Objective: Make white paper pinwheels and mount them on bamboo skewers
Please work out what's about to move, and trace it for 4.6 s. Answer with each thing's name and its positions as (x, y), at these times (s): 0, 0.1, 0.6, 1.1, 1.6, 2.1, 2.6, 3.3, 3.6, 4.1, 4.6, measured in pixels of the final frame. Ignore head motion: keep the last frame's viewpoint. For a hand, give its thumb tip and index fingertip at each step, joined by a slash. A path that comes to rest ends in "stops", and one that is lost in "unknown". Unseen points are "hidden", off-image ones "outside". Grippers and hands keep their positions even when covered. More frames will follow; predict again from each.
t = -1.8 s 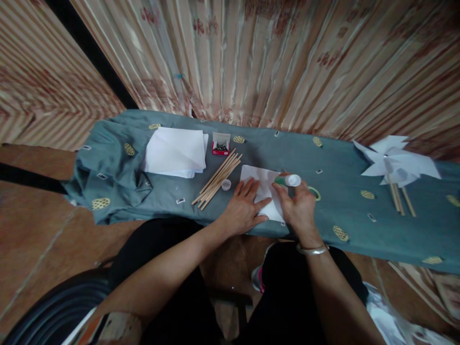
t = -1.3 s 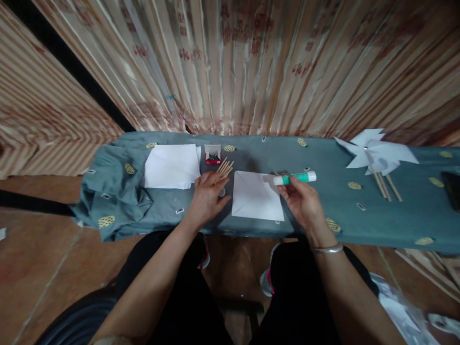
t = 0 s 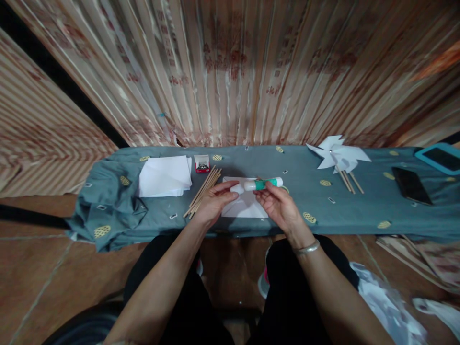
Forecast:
green and white glue stick: (263, 184) (263, 184) (263, 185) (261, 185) (257, 186) (242, 191) (196, 186) (188, 193) stops
white glue stick cap: (236, 190) (237, 190) (232, 183) (241, 185) (237, 186) (228, 193) (184, 193) (179, 200) stops
left hand: (240, 194)/(237, 183) (240, 193)/(237, 184) (233, 182)/(231, 179) (236, 186)/(235, 180) (238, 188)/(234, 181) (235, 197)/(232, 188) (193, 193)/(190, 188) (228, 214)/(231, 207) (249, 219)/(251, 212) (241, 217)/(244, 217) (239, 222)/(243, 220)
right hand: (265, 183)/(264, 184) (265, 184)/(263, 184) (264, 184)/(264, 185) (262, 185)/(261, 184) (257, 188)/(256, 184) (243, 192)/(243, 191) (235, 195)/(236, 191) (260, 200)/(252, 195) (263, 205)/(251, 199) (264, 215)/(256, 205) (248, 208)/(247, 208)

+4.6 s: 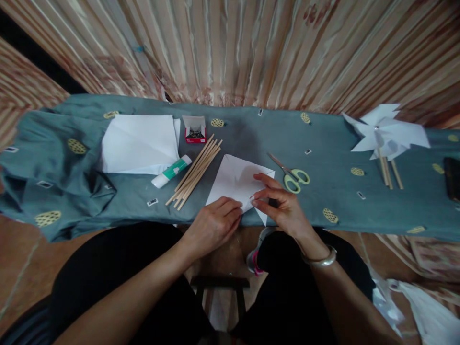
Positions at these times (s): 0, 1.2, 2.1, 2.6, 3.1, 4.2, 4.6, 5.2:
white paper square with diagonal cuts: (241, 187) (239, 187) (239, 188) (240, 188) (238, 188) (241, 186) (250, 192) (249, 193)
left hand: (240, 218)/(244, 215) (238, 219)/(244, 214) (240, 219)/(245, 216) (240, 219)/(245, 215) (240, 218)/(244, 218) (224, 198)/(232, 194) (228, 192)/(237, 191) (251, 223)/(252, 220)
right hand: (253, 201)/(252, 200) (246, 194)/(246, 194) (246, 196)/(243, 193) (246, 198)/(238, 194) (246, 200)/(236, 194) (276, 194)/(269, 187) (276, 217)/(268, 209) (268, 220)/(260, 214)

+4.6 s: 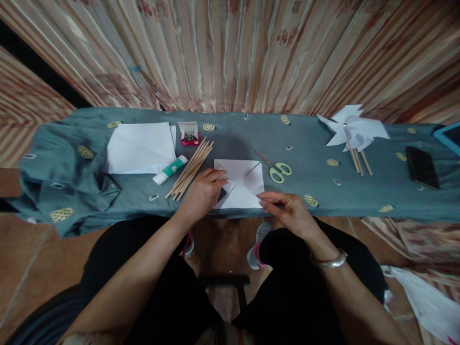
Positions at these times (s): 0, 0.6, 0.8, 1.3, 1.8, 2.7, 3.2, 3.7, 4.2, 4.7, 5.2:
left hand: (220, 185)/(228, 184) (241, 209)/(242, 208) (241, 209)/(242, 208) (236, 205)/(241, 199) (236, 209)/(240, 207) (235, 209)/(240, 207) (234, 208)/(240, 207) (236, 209)/(240, 209) (235, 209)/(239, 208) (233, 207)/(238, 204) (224, 191)/(230, 190)
right hand: (262, 202)/(256, 197) (256, 206)/(249, 202) (252, 198)/(248, 196) (244, 188)/(241, 189) (240, 186)/(238, 188) (241, 186)/(239, 185) (240, 187)/(233, 186) (241, 191)/(230, 188) (243, 187)/(233, 186) (253, 170)/(246, 163) (269, 189)/(261, 184)

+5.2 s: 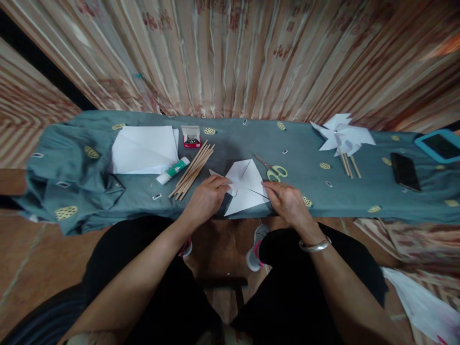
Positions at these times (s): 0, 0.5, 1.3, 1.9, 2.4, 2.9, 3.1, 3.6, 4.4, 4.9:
left hand: (225, 190)/(231, 190) (245, 212)/(247, 205) (229, 205)/(232, 205) (231, 207)/(234, 206) (231, 207)/(236, 201) (232, 208)/(238, 203) (232, 208)/(237, 204) (232, 209)/(237, 204) (232, 208)/(236, 205) (232, 207)/(236, 201)
right hand: (267, 189)/(260, 185) (267, 195)/(253, 187) (253, 206)/(247, 200) (245, 189)/(242, 191) (242, 188)/(239, 192) (241, 188)/(240, 190) (240, 188)/(240, 189) (240, 189)/(236, 188) (244, 196)/(233, 187) (246, 197)/(234, 187)

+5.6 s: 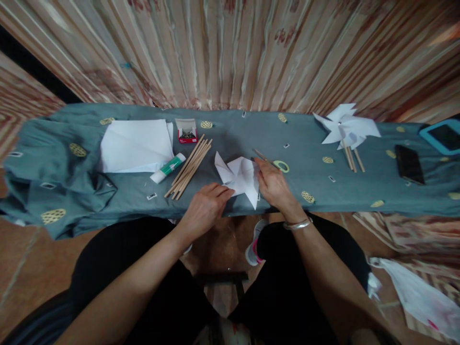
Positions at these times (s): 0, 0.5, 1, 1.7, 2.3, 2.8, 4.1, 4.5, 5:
left hand: (227, 200)/(234, 193) (222, 192)/(231, 185) (220, 188)/(230, 181) (249, 211)/(247, 204) (240, 207)/(240, 206) (231, 206)/(232, 207) (230, 205)/(236, 199) stops
right hand: (259, 173)/(252, 158) (267, 175)/(261, 163) (262, 169)/(260, 156) (264, 189)/(264, 179) (271, 193)/(259, 186) (253, 212)/(249, 204) (241, 190)/(240, 192) stops

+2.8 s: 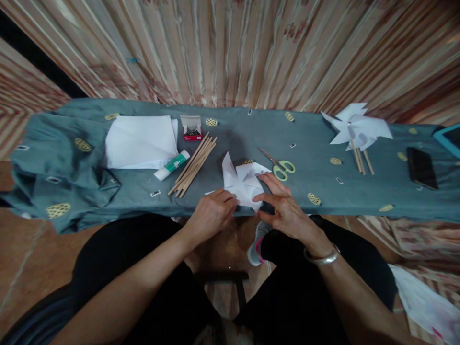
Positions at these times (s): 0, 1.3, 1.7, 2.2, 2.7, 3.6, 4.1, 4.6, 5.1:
left hand: (235, 206)/(236, 206) (234, 205)/(240, 199) (234, 204)/(240, 202) (234, 204)/(239, 201) (234, 204)/(239, 201) (234, 204)/(238, 202) (234, 204)/(238, 202) (235, 199)/(237, 194) (210, 214)/(217, 210)
right hand: (257, 212)/(253, 204) (246, 189)/(245, 192) (245, 189)/(244, 192) (245, 189)/(245, 192) (244, 189)/(244, 191) (248, 190)/(240, 186) (248, 193)/(238, 187) stops

